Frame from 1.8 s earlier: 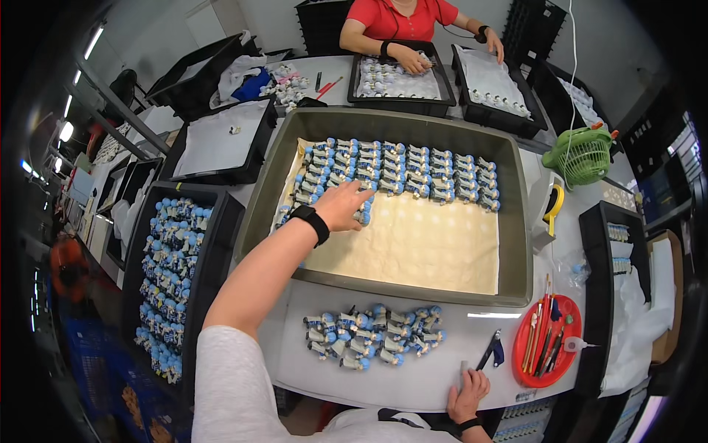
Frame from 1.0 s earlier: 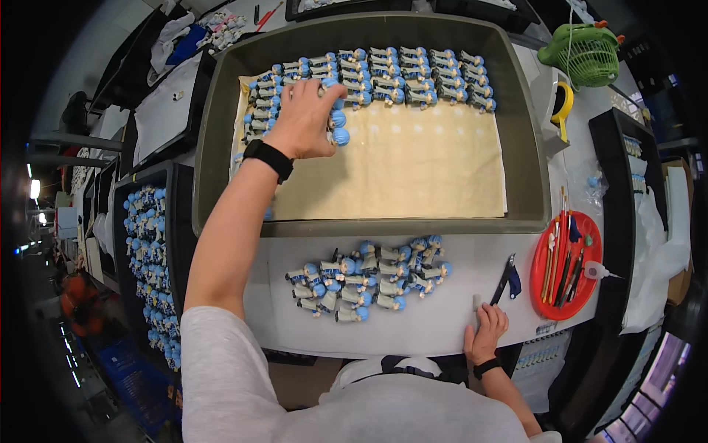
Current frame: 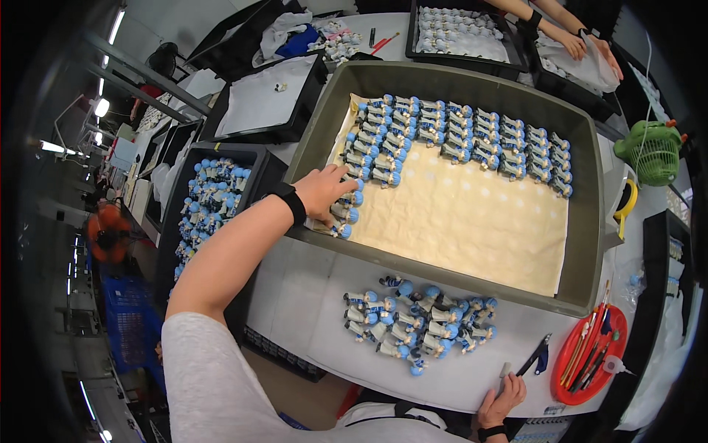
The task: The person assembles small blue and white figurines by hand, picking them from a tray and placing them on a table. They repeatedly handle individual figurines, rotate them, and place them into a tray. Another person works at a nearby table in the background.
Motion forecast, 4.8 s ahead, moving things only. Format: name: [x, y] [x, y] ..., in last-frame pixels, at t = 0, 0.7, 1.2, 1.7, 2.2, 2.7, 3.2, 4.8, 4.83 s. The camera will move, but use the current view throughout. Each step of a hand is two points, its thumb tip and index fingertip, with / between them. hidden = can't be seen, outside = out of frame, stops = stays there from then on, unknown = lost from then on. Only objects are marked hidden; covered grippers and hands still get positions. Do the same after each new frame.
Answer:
blue-haired figurine: hidden hidden hidden [431, 203] [405, 170] [381, 143] [360, 178] hidden hidden
bunch of blue-haired figurines: [346, 206] [349, 209] [357, 183] [403, 331] hidden hidden hidden hidden hidden
bunch of blue-haired figurines: hidden hidden hidden [327, 193] [327, 193] [332, 179] [336, 166] outside outside
left hand: [330, 224]/[354, 188] [335, 231]/[366, 203] [346, 202]/[365, 183] [396, 342]/[410, 336] [445, 224]/[447, 219] [389, 152]/[374, 142] [344, 182]/[336, 163] [390, 397]/[402, 392] [381, 400]/[393, 395]
right hand: [493, 393]/[508, 379] [491, 393]/[508, 379] [493, 391]/[507, 377] [493, 391]/[507, 377] [494, 390]/[510, 376] [492, 389]/[508, 374] [494, 389]/[508, 376] [517, 371]/[538, 363] [516, 368]/[538, 361]

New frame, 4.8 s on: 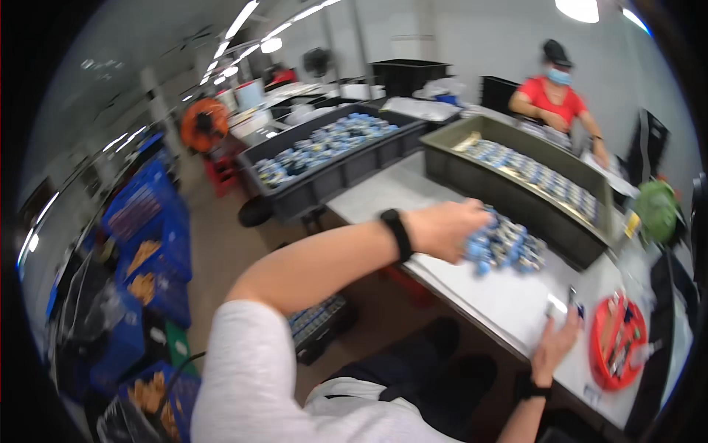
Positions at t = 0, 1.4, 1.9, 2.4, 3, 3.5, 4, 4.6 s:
blue-haired figurine: hidden [485, 277] [478, 279] [482, 294] [481, 302] [489, 305] [486, 316] [494, 349]
left hand: [456, 256]/[482, 225] [480, 277]/[502, 264] [485, 292]/[491, 275] [473, 266]/[497, 285] [479, 281]/[493, 289] [479, 294]/[490, 283] [480, 301]/[490, 312] [484, 343]/[497, 343]
right hand: [554, 326]/[575, 314] [559, 327]/[571, 320] [549, 334]/[560, 325] [485, 314]/[490, 303] [486, 321]/[494, 314] [483, 325]/[516, 316] [471, 322]/[510, 312] [489, 359]/[503, 348]

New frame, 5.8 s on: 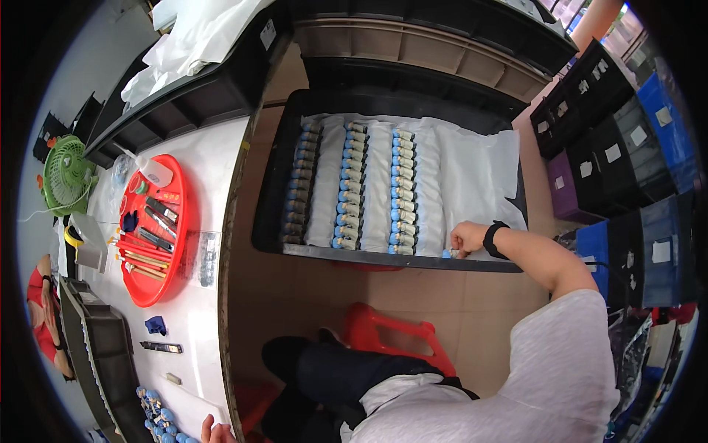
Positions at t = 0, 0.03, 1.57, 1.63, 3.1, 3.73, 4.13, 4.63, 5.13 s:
left hand: [225, 431]/[217, 424] [227, 430]/[219, 423] outside/[216, 442] outside outside outside outside outside outside
right hand: [460, 261]/[457, 249] [460, 261]/[457, 249] [520, 150]/[519, 157] [521, 151]/[521, 158] [230, 432]/[220, 430] outside/[202, 442] outside/[204, 440] outside/[204, 441] outside/[204, 439]

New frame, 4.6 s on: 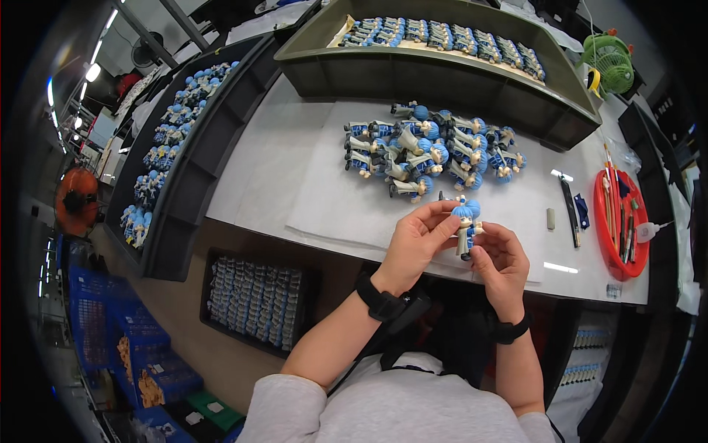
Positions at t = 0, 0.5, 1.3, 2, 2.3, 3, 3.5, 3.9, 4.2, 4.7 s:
blue-haired figurine: [466, 230] [466, 227] [485, 213] [492, 216] [495, 218] [492, 229] [488, 224] [475, 233] [471, 260] [463, 269]
left hand: [454, 219]/[461, 205] [452, 213]/[460, 198] [487, 206]/[481, 184] [490, 209]/[485, 187] [488, 205]/[488, 189] [490, 219]/[484, 200] [486, 213]/[480, 198] [460, 222]/[467, 202] [453, 246]/[467, 229] [440, 241]/[438, 220]
right hand: [472, 251]/[482, 224] [480, 250]/[488, 228] [406, 317]/[426, 296] [420, 314]/[452, 295] [415, 318]/[446, 297] [412, 312]/[430, 292] [410, 315]/[433, 291] [445, 308]/[459, 298] [493, 275]/[472, 266] [483, 284]/[466, 274]

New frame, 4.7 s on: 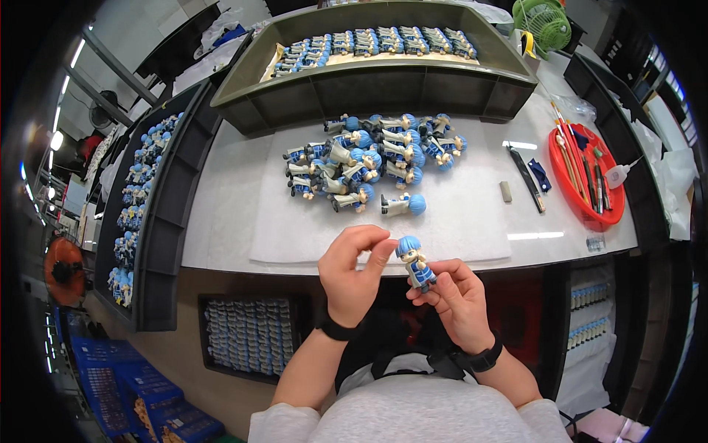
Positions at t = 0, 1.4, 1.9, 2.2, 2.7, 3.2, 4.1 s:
blue-haired figurine: [415, 264] [427, 277] [437, 269] [444, 274] [511, 303] [555, 384] hidden
left hand: [386, 242]/[381, 223] [416, 257]/[418, 251] [419, 264]/[426, 244] [424, 271]/[432, 256] [472, 306]/[485, 289] [475, 296]/[485, 285] [489, 304]/[500, 292]
right hand: [443, 273]/[426, 267] [434, 298]/[454, 264] [436, 297]/[475, 262] [437, 302]/[473, 262] [514, 318]/[519, 297] [553, 391]/[557, 389] [539, 392]/[539, 394]

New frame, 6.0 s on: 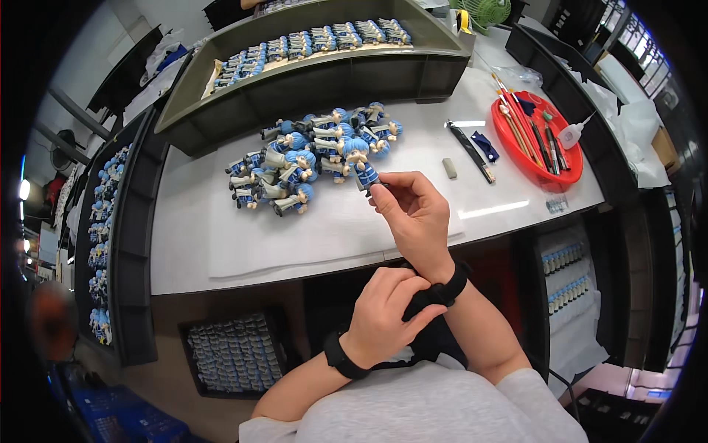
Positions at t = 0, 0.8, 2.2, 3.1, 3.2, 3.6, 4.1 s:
blue-haired figurine: [363, 168] [360, 190] [388, 241] [382, 263] [382, 263] [380, 264] [385, 261]
left hand: [438, 310]/[424, 284] [421, 312]/[416, 285] [344, 245]/[349, 227] [353, 247]/[367, 234] [353, 248]/[368, 234] [353, 250]/[367, 233] [363, 253]/[372, 234]
right hand: [375, 191]/[380, 178] [376, 209]/[373, 201] [404, 262]/[406, 248] [409, 268]/[385, 269] [408, 269]/[385, 269] [405, 274]/[386, 269] [404, 281]/[397, 257]

